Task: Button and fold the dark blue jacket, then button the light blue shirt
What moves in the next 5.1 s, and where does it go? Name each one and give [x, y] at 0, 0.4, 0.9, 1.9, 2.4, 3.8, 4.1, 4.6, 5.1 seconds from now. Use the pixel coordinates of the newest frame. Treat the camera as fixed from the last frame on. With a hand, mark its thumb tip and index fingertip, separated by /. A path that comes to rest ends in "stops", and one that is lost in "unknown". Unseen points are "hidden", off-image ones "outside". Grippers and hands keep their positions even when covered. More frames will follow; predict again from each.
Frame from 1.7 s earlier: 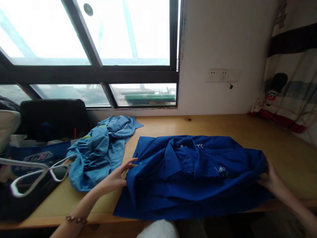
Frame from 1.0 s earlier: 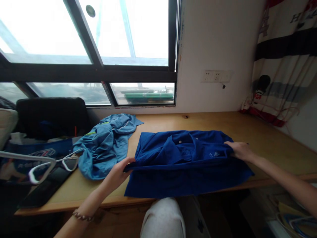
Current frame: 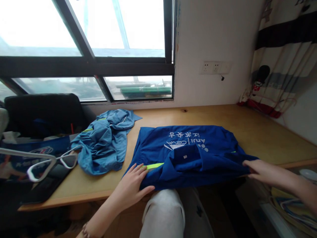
dark blue jacket: [187, 156] [188, 156] [188, 156] [187, 156] [195, 150] [206, 155] [208, 154] [219, 148] [226, 146]
left hand: [150, 183]/[154, 167] [179, 169]/[181, 154] [162, 166]/[160, 153] [150, 185]/[150, 171] [154, 152]/[155, 148] [178, 154]/[184, 149] [188, 183]/[196, 173] [224, 175]/[208, 154] [232, 176]/[224, 157]

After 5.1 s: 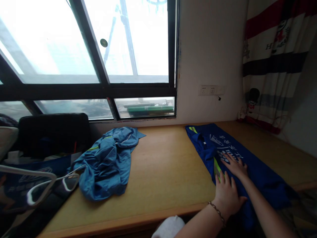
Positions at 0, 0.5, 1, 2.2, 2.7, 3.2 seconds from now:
dark blue jacket: [234, 164] [237, 156] [238, 152] hidden [240, 149] [240, 149]
light blue shirt: [108, 161] [108, 161] [108, 161] [108, 163] [144, 163] [156, 169]
left hand: [246, 199]/[233, 177] [252, 207]/[244, 183] [252, 207]/[249, 187] [129, 173]/[124, 174] [188, 200]/[188, 195] [182, 189]/[184, 188]
right hand: [223, 160]/[224, 154] [227, 153]/[229, 148] [229, 150]/[232, 146] unknown

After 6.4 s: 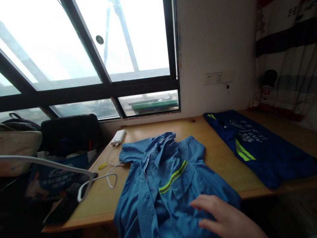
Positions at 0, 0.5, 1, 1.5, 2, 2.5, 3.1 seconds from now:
light blue shirt: [167, 185] [176, 177] [177, 172] [179, 170] [174, 169] [172, 169] [172, 167]
right hand: [198, 213]/[189, 194] [186, 151]/[188, 144] [189, 144]/[192, 139] [185, 145]/[183, 143] [180, 143]/[181, 139] [175, 145]/[173, 145] [174, 144]/[173, 139]

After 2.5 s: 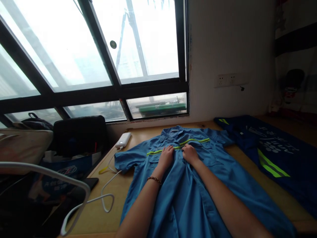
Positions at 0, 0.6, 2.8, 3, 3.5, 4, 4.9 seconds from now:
left hand: [173, 152]/[177, 149] [181, 140]/[180, 142] [180, 145]/[179, 144] [180, 145]/[179, 144] [180, 145]/[180, 144] [180, 145]/[180, 144] [178, 143]/[175, 145]
right hand: [184, 151]/[182, 151] [183, 150]/[182, 145] [187, 143]/[184, 142] [186, 146]/[183, 145] [184, 142]/[184, 147] [184, 143]/[182, 145] [182, 146]/[180, 146]

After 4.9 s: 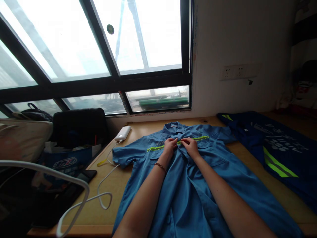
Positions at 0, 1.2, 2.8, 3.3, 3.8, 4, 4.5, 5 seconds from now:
left hand: [179, 138]/[175, 140] [178, 141]/[173, 138] [180, 153]/[176, 151] [183, 152]/[181, 148] [182, 151]/[182, 147] [183, 152]/[183, 148] [184, 150]/[180, 149] [182, 152]/[177, 147]

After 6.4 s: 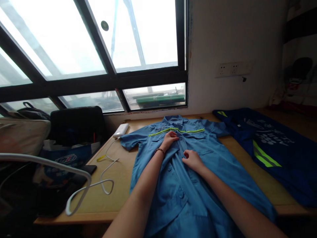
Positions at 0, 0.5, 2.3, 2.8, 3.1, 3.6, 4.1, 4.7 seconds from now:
left hand: [180, 138]/[177, 135] [181, 155]/[179, 151] [181, 142]/[179, 141] [181, 142]/[178, 142] [180, 143]/[177, 143] [181, 142]/[180, 144] [180, 145]/[176, 143] [182, 145]/[178, 140]
right hand: [183, 158]/[183, 157] [192, 145]/[191, 145] [185, 138]/[182, 139] unknown

